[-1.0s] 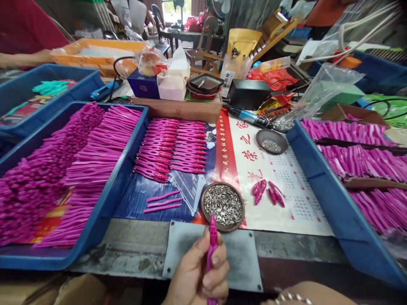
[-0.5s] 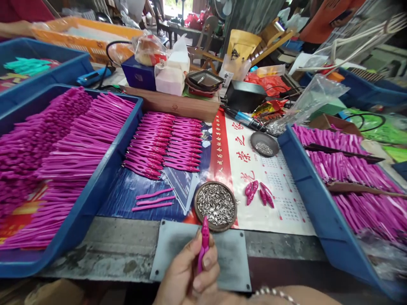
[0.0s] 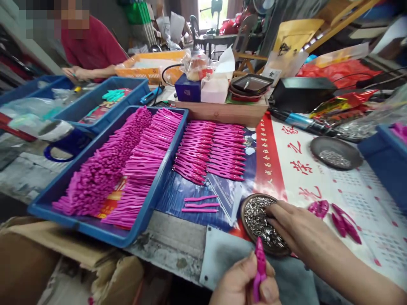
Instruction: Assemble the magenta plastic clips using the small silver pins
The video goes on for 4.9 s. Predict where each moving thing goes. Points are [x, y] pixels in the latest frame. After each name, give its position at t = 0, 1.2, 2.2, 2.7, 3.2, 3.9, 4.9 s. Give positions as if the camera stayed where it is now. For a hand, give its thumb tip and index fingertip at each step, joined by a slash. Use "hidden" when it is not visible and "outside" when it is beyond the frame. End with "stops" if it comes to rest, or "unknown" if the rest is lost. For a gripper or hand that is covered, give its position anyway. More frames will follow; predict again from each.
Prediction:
magenta clip with pointed head: [259, 268] [289, 286] [281, 284] [289, 289] [293, 294] [273, 280] [276, 282]
left hand: [251, 252]/[266, 267] [280, 268]/[299, 294] [277, 264]/[287, 293] [284, 277]/[289, 286] [286, 275]/[304, 303] [265, 260]/[284, 284] [268, 264]/[285, 283]
right hand: [272, 213]/[268, 220] [288, 223]/[291, 227] unknown

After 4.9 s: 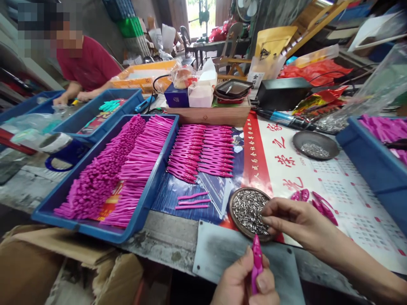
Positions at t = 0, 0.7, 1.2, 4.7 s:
magenta clip with pointed head: [256, 263] [259, 263] [263, 268] hidden
left hand: [249, 248]/[264, 263] [252, 248]/[261, 278] [256, 257]/[266, 280] unknown
right hand: [263, 218]/[267, 222] [256, 251]/[265, 255] [258, 256]/[262, 257] outside

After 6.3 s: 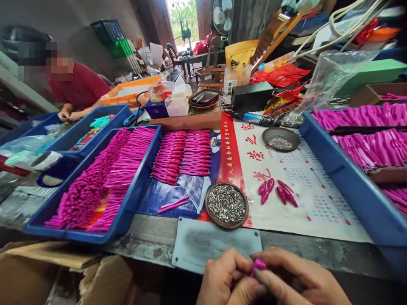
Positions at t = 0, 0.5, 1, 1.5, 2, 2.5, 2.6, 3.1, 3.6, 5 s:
pair of magenta clip arms: [258, 269] [256, 265] [255, 263] [251, 275] [250, 290] [253, 283] [253, 281] [258, 248] [262, 245] [269, 264]
left hand: [264, 282]/[254, 280] [260, 272]/[253, 279] [261, 275]/[253, 279] [258, 285]/[250, 290] [262, 265]/[253, 266] [257, 254]/[266, 269] [258, 254]/[265, 265] [274, 256]/[259, 251] [280, 253]/[262, 249] [262, 227]/[279, 241]

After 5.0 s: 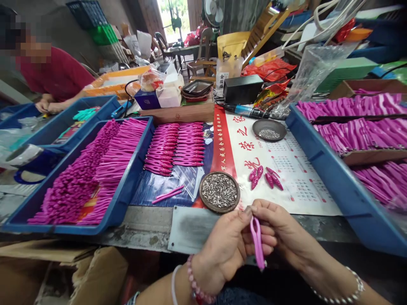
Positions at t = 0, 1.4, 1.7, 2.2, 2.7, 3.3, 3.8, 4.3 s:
pair of magenta clip arms: [256, 239] [246, 255] [242, 255] [245, 253] [245, 254] [244, 255] [232, 246] [217, 236]
glossy magenta clip head: [273, 173] [259, 205] [250, 230] [252, 232] [254, 229] [248, 239] [234, 228] [218, 218]
left hand: [250, 208]/[265, 219] [238, 232]/[256, 258] stops
right hand: [249, 207]/[258, 220] [256, 192]/[254, 196] [246, 213]/[250, 227] [246, 212]/[249, 225] [249, 208]/[257, 226] [238, 217]/[251, 235] [229, 207]/[238, 225] [210, 198]/[223, 213]

